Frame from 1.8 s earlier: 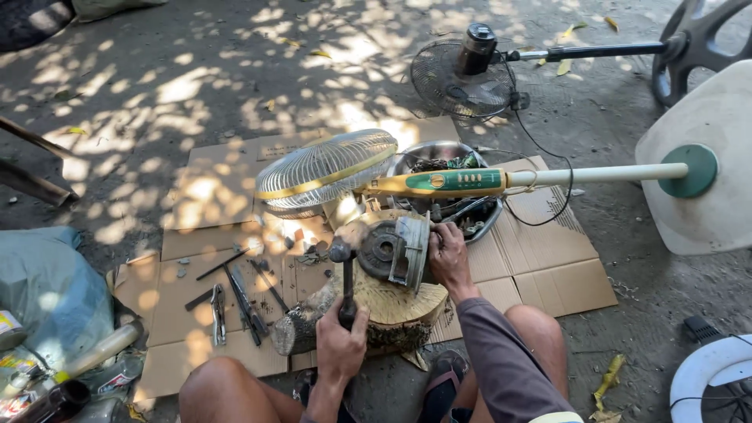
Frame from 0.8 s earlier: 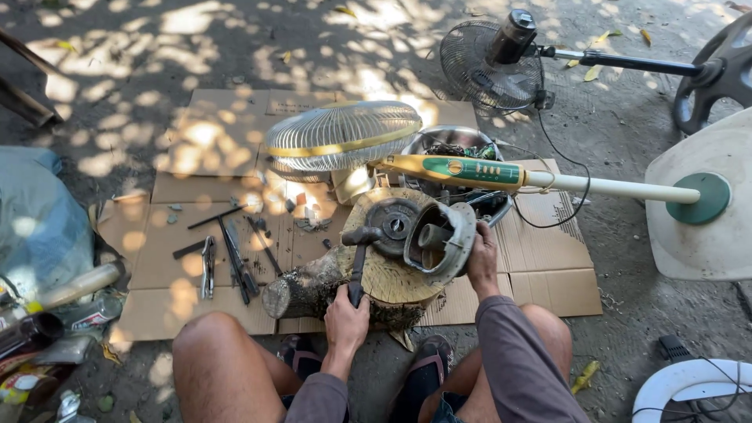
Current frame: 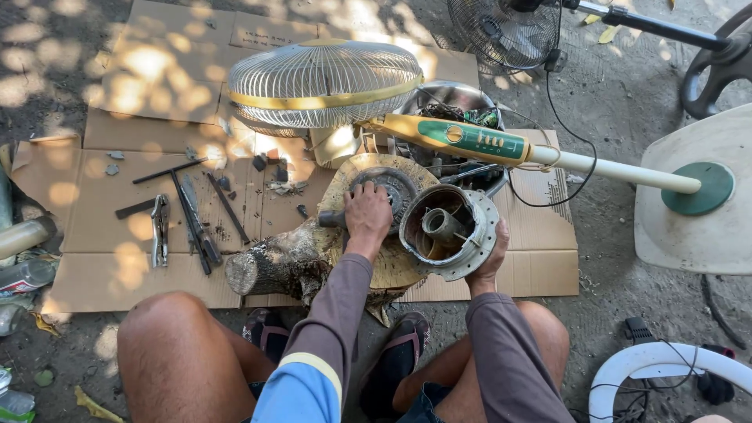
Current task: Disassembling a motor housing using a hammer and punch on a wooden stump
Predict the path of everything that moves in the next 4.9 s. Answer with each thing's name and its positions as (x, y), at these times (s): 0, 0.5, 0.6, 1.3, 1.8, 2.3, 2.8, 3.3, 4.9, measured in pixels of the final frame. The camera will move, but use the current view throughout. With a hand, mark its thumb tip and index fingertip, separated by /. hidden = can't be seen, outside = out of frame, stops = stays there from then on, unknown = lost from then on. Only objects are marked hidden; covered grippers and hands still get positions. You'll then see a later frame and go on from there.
ball-peen hammer with dark handle: (340, 235) (340, 235) (340, 235) (340, 235) (340, 235) (340, 235) (340, 235) (340, 235) (350, 267)
gray flanged metal motor housing: (449, 230) (452, 231) (451, 230) (447, 225) (447, 229) (445, 227) (445, 226) (443, 236) (434, 221)
left hand: (384, 198)/(378, 195) (409, 230)/(405, 227) (416, 240)/(409, 233) (416, 250)/(411, 238) (414, 226)/(420, 213) (409, 219)/(420, 220) (410, 205)/(422, 206) (339, 203)/(332, 197) (350, 292)/(332, 259)
right hand: (509, 221)/(481, 206) (506, 221)/(480, 200) (505, 219)/(479, 198) (494, 216)/(474, 204) (493, 218)/(477, 221) (488, 215)/(473, 226) (492, 215)/(474, 217) (491, 222)/(474, 223) (457, 219)/(475, 199)

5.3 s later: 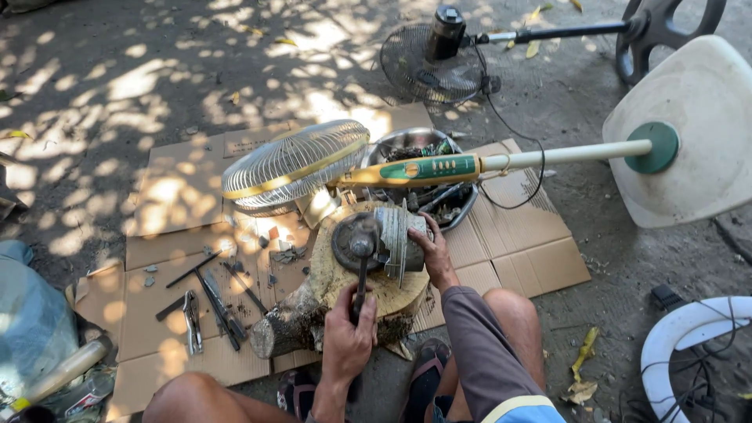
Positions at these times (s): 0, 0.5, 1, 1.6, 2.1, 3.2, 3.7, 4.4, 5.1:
ball-peen hammer with dark handle: (361, 282) (428, 302) (265, 281) (419, 287) (140, 222) (425, 273) (390, 287) (425, 275) (395, 339)
left hand: (374, 301)/(377, 293) (362, 301)/(369, 300) (242, 297)/(253, 281) (365, 279)/(370, 293) (197, 269)/(275, 211) (362, 284)/(367, 293) (345, 294)/(360, 296) (371, 288)/(375, 292) (378, 347)/(370, 332)

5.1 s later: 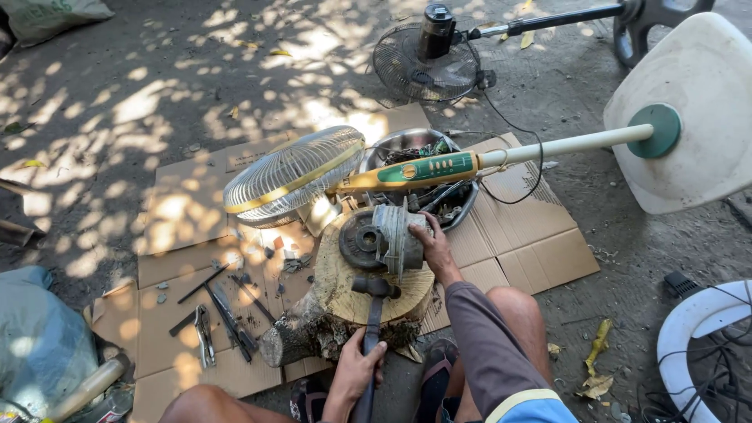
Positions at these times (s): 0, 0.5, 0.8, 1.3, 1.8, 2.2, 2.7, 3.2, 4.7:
ball-peen hammer with dark handle: (372, 329) (290, 331) (343, 307) (365, 286) (356, 294) (352, 282) (367, 286) (349, 294) (350, 216)
gray flanged metal motor housing: (398, 239) (398, 235) (402, 238) (406, 230) (403, 237) (407, 235) (411, 225) (402, 238) (418, 220)
left hand: (385, 341)/(378, 328) (362, 295)/(354, 292) (359, 318)/(357, 318) (377, 308)/(372, 302) (383, 306)/(379, 305) (377, 296)/(380, 297) (385, 304)/(385, 304) (371, 308)/(375, 315) (366, 231)/(363, 237)
right hand: (412, 224)/(418, 208) (411, 225)/(418, 208) (419, 225)/(416, 212) (423, 220)/(420, 207) (416, 219)/(418, 208) (423, 222)/(419, 212) (432, 217)/(425, 209) (420, 216)/(419, 217) (444, 206)/(431, 207)

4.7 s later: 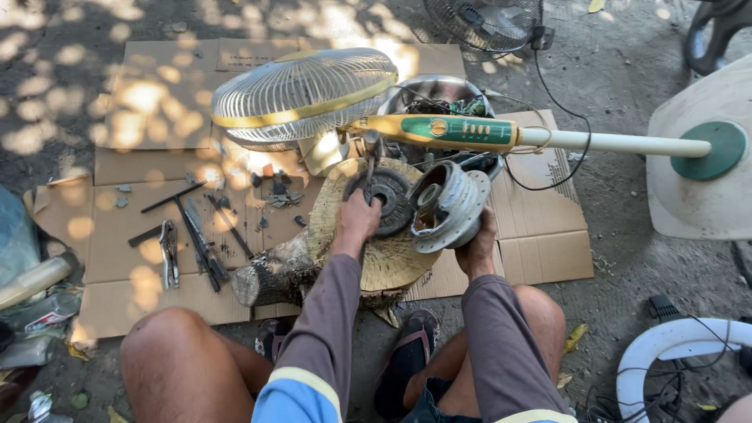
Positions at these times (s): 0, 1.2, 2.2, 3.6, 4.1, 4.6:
ball-peen hammer with dark handle: (369, 184) (327, 250) (327, 250) (327, 250) (327, 250) (334, 237)
gray flanged metal motor housing: (448, 208) (431, 224) (435, 219) (422, 233) (434, 232) (434, 233)
left hand: (377, 202)/(371, 207) (411, 195)/(420, 209) (416, 185)/(426, 201) (386, 210)/(405, 214) (401, 198)/(413, 207) (344, 240)/(328, 233)
right hand: (482, 200)/(465, 197) (452, 204)/(444, 198) (439, 201)/(446, 182) (427, 220)/(431, 191) (448, 221)/(445, 201) (470, 207)/(453, 217)

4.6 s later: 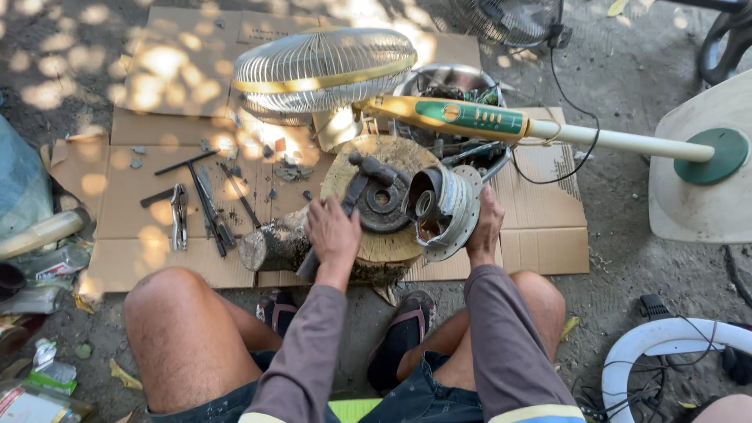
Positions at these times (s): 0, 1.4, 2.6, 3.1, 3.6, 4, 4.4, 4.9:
ball-peen hammer with dark handle: (348, 202) (357, 182) (369, 201) (369, 201) (369, 201) (379, 197) (386, 193) (385, 194)
gray flanged metal motor housing: (444, 210) (442, 209) (459, 200) (457, 202) (455, 202) (454, 190) (462, 186) (451, 170)
rusty curved metal band: hidden (415, 209) (331, 204) (282, 245) (239, 123) (232, 115) stops
left hand: (353, 208)/(338, 199) (369, 204)/(358, 211) (316, 197)/(324, 198) (264, 224)/(268, 232) (337, 223)/(328, 219) (367, 243)/(355, 218) (375, 237)/(364, 209) (380, 234)/(369, 208)
right hand: (484, 189)/(464, 198) (479, 189)/(463, 185) (498, 174)/(482, 186) (496, 177)/(480, 178) (490, 174)/(479, 174) (485, 175)/(485, 160) (493, 166)/(479, 166) (471, 140)/(465, 162)

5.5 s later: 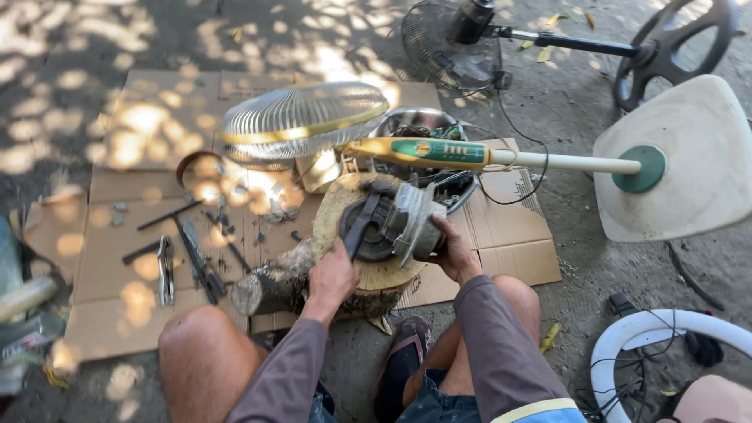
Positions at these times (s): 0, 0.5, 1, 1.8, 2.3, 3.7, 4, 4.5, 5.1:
ball-peen hammer with dark handle: (360, 226) (355, 229) (354, 230) (353, 229) (351, 229) (339, 260) stops
gray flanged metal motor housing: (416, 224) (411, 231) (407, 228) (411, 219) (413, 216) (415, 221) (421, 205) (414, 223) (410, 226)
left hand: (351, 266)/(338, 248) (345, 272)/(333, 258) (343, 274)/(331, 256) (346, 274)/(331, 255) (352, 265)/(349, 260) (346, 301)/(333, 281) (348, 299)/(335, 284) (344, 305)/(333, 283) (343, 300)/(329, 283)
right hand: (431, 210)/(428, 215) (396, 249)/(438, 199) (464, 219)/(446, 224) (441, 204)/(438, 217) (401, 239)/(416, 231) (433, 233)/(453, 198) (423, 225)/(460, 193) (438, 218)/(444, 208) (446, 206)/(425, 216)

